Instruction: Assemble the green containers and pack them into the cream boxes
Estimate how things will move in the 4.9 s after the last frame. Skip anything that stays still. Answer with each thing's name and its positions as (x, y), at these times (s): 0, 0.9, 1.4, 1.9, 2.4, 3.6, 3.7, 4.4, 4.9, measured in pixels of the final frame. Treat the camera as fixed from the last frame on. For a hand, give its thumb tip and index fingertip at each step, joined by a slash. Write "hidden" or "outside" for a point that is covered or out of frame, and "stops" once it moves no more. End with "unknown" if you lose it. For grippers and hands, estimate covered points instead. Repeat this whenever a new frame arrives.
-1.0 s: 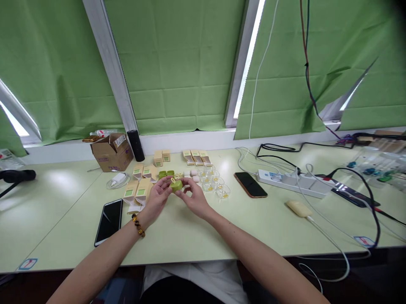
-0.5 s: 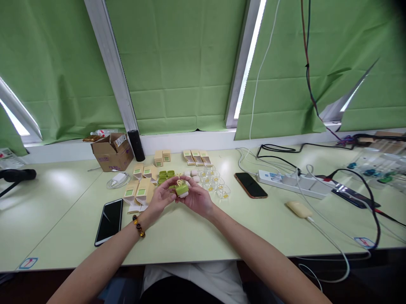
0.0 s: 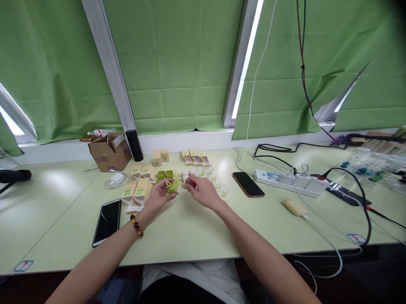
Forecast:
green container with white insert: (174, 187) (169, 182) (169, 184) (170, 185) (169, 185) (168, 180) (167, 180) (171, 183) (172, 184)
clear plastic container base: (221, 192) (192, 194) (187, 184) (187, 182) (188, 178) (189, 178) (188, 178) (180, 185) (180, 186)
left hand: (176, 195)/(174, 182) (169, 186)/(168, 181) (168, 186)/(170, 182) (167, 186)/(168, 183) (166, 185)/(167, 182) (168, 186)/(164, 178) (169, 187)/(164, 177) (172, 190)/(168, 177) (175, 192)/(171, 179)
right hand: (188, 184)/(187, 186) (195, 190)/(196, 192) (186, 179)/(187, 184) (191, 173)/(186, 178) (189, 179)/(190, 176) (190, 175)/(194, 167) (186, 179)/(192, 169) (174, 194)/(181, 177) (174, 195)/(180, 177)

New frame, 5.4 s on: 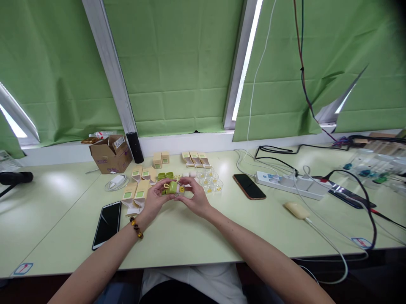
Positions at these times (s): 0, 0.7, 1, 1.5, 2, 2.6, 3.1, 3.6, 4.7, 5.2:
green container with white insert: (173, 187) (176, 185) (173, 186) (174, 187) (175, 184) (176, 182) (186, 178) (188, 175) (183, 200) (184, 202)
clear plastic container base: (180, 189) (179, 189) (175, 192) (174, 192) (175, 190) (175, 187) (187, 181) (187, 179) (183, 205) (184, 208)
left hand: (176, 196)/(172, 181) (174, 193)/(173, 179) (168, 187)/(169, 181) (168, 185)/(170, 183) (170, 191)/(170, 179) (177, 194)/(171, 179) (172, 189)/(170, 182) (168, 186)/(168, 191) (182, 170)/(182, 165) unknown
right hand: (174, 198)/(180, 181) (172, 199)/(178, 181) (175, 198)/(176, 181) (175, 197)/(176, 184) (177, 194)/(177, 180) (179, 188)/(177, 179) (192, 179)/(185, 179) (194, 178)/(190, 172) (176, 210)/(186, 198) (180, 209)/(187, 191)

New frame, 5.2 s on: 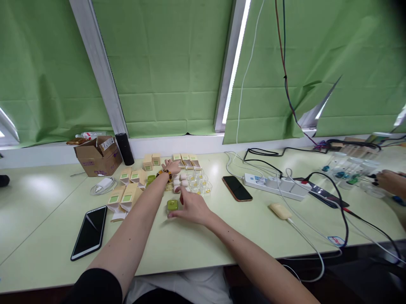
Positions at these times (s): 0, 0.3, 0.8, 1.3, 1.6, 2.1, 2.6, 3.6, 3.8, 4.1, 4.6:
cream box with green label: (173, 156) (171, 152) (168, 147) (175, 165) (168, 173) (158, 180) (161, 185) (159, 195) (158, 195) (156, 192) (155, 186)
right hand: (169, 213)/(176, 194) (193, 176)/(194, 183) (189, 174)/(190, 174) (175, 169)/(178, 162) (173, 179)/(178, 167) (169, 187)/(173, 175) (174, 191)/(171, 176) (177, 193)/(172, 186) (176, 194)/(172, 184) (173, 195)/(172, 179) (169, 192)/(166, 181)

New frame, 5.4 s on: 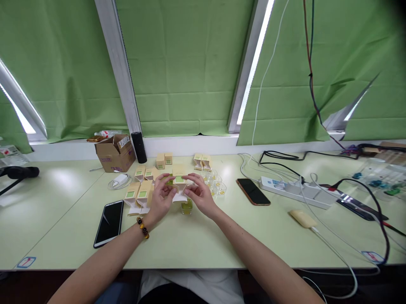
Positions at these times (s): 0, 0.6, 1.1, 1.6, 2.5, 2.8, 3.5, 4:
left hand: (176, 188)/(175, 179) (177, 189)/(177, 181) (183, 201)/(178, 175) (175, 189)/(173, 177) (175, 188)/(172, 179) (178, 191)/(175, 179) stops
right hand: (184, 190)/(183, 178) (184, 189)/(183, 181) (187, 186)/(186, 178) (184, 192)/(181, 179) (181, 194)/(180, 181) (183, 192)/(181, 181) (184, 189)/(181, 184) (183, 194)/(177, 184)

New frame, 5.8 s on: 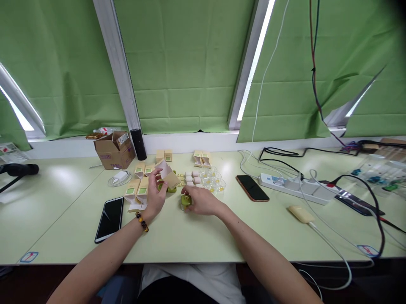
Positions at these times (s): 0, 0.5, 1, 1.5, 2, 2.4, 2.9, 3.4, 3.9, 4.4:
green container with white insert: (186, 200) (194, 181) (196, 181) (195, 180) (185, 183) (181, 186) (180, 193) (180, 194) stops
clear plastic container base: (186, 207) (190, 183) (191, 179) (190, 179) (184, 188) (181, 192) hidden hidden hidden hidden
cream box with green label: (169, 177) (176, 181) (186, 197) (185, 202) (181, 201) stops
left hand: (166, 180)/(162, 171) (176, 190)/(172, 182) (180, 201)/(181, 193) (180, 190)/(182, 191) (174, 191)/(178, 185) (171, 192)/(178, 181) (172, 192)/(178, 180) (173, 191)/(178, 181) stops
right hand: (188, 210)/(183, 196) (198, 176)/(193, 182) (200, 179)/(191, 175) (197, 178)/(191, 172) (185, 189)/(183, 180) (186, 192)/(181, 184) (185, 197)/(180, 193) (185, 189)/(182, 191) (181, 193)/(181, 194) (192, 184)/(193, 179)

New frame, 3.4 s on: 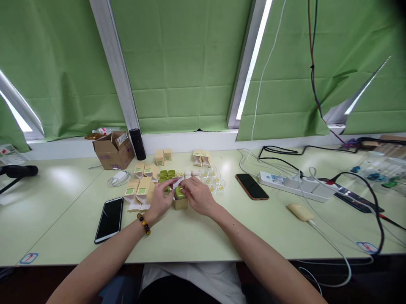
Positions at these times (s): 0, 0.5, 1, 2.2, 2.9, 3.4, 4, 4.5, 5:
left hand: (172, 190)/(178, 181) (173, 190)/(178, 181) (172, 188)/(177, 181) (176, 192)/(174, 192) (175, 197)/(177, 196) (174, 199)/(175, 201) (171, 191)/(175, 189) (166, 191)/(169, 194) (168, 193)/(171, 197)
right hand: (184, 189)/(181, 190) (181, 193)/(180, 194) (191, 183)/(193, 178) (188, 193)/(184, 188) (186, 194)/(186, 195) (186, 198)/(186, 200) (187, 201)/(187, 195) (198, 192)/(195, 191) (198, 190)/(196, 191)

